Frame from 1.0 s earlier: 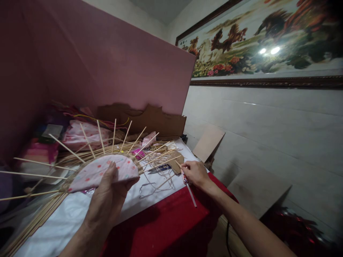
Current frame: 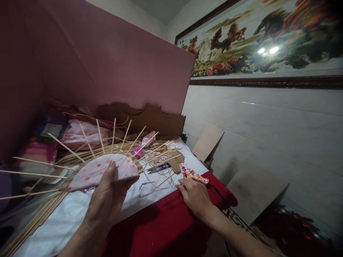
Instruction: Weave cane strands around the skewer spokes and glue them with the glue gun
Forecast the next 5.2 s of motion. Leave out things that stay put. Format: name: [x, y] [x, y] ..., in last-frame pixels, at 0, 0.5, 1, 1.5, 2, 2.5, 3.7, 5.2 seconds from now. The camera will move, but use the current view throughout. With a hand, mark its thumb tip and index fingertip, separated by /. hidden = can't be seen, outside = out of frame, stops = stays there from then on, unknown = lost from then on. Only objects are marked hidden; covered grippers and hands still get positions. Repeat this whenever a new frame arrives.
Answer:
pink dotted half-round base with skewer spokes: [104, 171] [103, 171] [104, 172] [105, 171] [108, 171] [111, 172] stops
floral-patterned glue gun: [189, 173] [188, 174] [194, 171] [192, 170] [187, 167] [185, 166] [181, 166] [186, 166]
loose bamboo skewer: [177, 186] [180, 193] stops
left hand: [119, 163]/[120, 164] [119, 163]/[121, 163] [119, 163]/[119, 163] [120, 164]/[121, 163] [123, 165]/[123, 162] [124, 166]/[125, 163] stops
right hand: [182, 183]/[180, 184] [195, 179]/[188, 170] [200, 177]/[195, 165] unknown

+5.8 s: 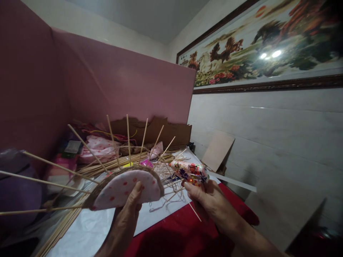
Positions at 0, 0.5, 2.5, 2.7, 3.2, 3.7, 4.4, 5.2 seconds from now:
right hand: [186, 182]/[196, 199] [187, 182]/[199, 200] [187, 183]/[187, 194] [187, 182]/[188, 198] [186, 183]/[184, 192] [189, 190]/[183, 185] [190, 186]/[189, 194] [187, 178]/[195, 191]

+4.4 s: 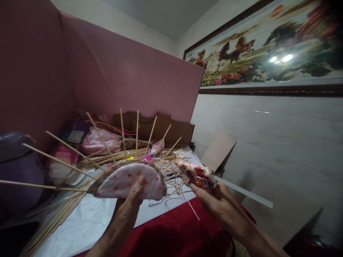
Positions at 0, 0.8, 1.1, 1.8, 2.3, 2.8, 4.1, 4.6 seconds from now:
floral-patterned glue gun: [197, 174] [194, 166] [193, 166] [194, 166] [195, 167] hidden [197, 166] [198, 163]
right hand: [193, 184]/[191, 191] [190, 175]/[198, 189] [189, 175]/[200, 187] [188, 175]/[202, 192] [190, 176]/[202, 192] unknown

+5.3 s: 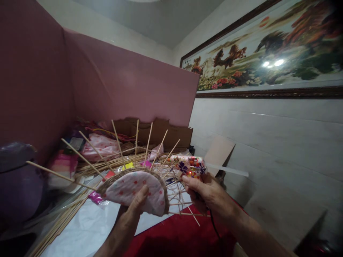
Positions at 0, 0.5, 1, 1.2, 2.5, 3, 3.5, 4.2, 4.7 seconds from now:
pink dotted half-round base with skewer spokes: [136, 191] [136, 191] [136, 191] [136, 190] [134, 187] [127, 182] stops
floral-patterned glue gun: [191, 166] [190, 166] [191, 165] [191, 165] hidden [208, 176] [195, 186] stops
thin tan cane strand: hidden hidden hidden hidden hidden hidden hidden [170, 184] [172, 191]
left hand: [146, 186]/[142, 181] [147, 186]/[142, 181] [147, 187]/[142, 181] [147, 187]/[142, 181] [145, 181]/[144, 180] [139, 179]/[139, 179] [138, 178]/[138, 179] stops
right hand: [183, 175]/[192, 194] [182, 174]/[194, 195] [183, 174]/[194, 195] [182, 174]/[195, 195] [194, 168]/[199, 182] [205, 179]/[205, 177] [199, 182]/[195, 177] [171, 203]/[169, 180] [179, 187]/[178, 192]

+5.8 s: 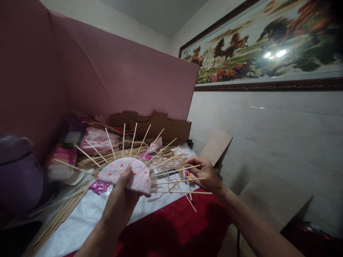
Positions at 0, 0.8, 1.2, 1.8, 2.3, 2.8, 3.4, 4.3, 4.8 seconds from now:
pink dotted half-round base with skewer spokes: [125, 174] [127, 175] [128, 174] [132, 176] [133, 176] [133, 176] [127, 171] stops
thin tan cane strand: [176, 176] [179, 172] [178, 171] [170, 168] [168, 168] [169, 170] [164, 168] stops
left hand: [135, 169]/[137, 168] [137, 168]/[139, 168] [139, 170]/[140, 171] [144, 173]/[145, 176] [148, 176]/[149, 180] [150, 177]/[152, 182] [150, 186]/[149, 176] [150, 184]/[159, 180] [152, 188]/[163, 183]
right hand: [185, 166]/[185, 167] [194, 160]/[193, 162] [192, 158]/[190, 159] [178, 160]/[175, 163] [172, 158]/[169, 160] [176, 162]/[173, 163] [173, 161]/[169, 161] stops

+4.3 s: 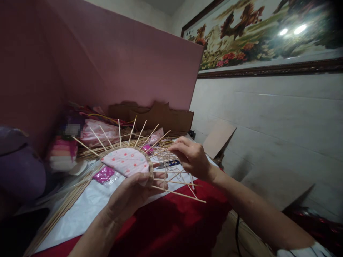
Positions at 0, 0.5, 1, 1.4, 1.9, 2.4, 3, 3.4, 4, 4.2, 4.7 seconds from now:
pink dotted half-round base with skewer spokes: [126, 163] [128, 163] [122, 162] [109, 162] [108, 162] [108, 162] [109, 163] [110, 164] [108, 166] stops
floral-patterned glue gun: [193, 167] [193, 167] [193, 167] [193, 165] [192, 164] [195, 161] [207, 169] [184, 174] stops
left hand: [150, 175]/[159, 170] [153, 178]/[163, 173] [151, 174]/[159, 171] [142, 166]/[149, 165] [142, 166]/[151, 164] [143, 166]/[150, 166] [144, 166]/[150, 162] [147, 167]/[151, 159] [150, 169]/[154, 164] [149, 169]/[154, 164] [150, 169]/[152, 168]
right hand: [173, 152]/[168, 151] [174, 151]/[170, 152] [178, 149]/[171, 148] [199, 159]/[197, 162] [195, 170]/[192, 164] [197, 165]/[198, 160] [202, 179]/[201, 195] [182, 186]/[187, 209] [183, 183]/[190, 210] stops

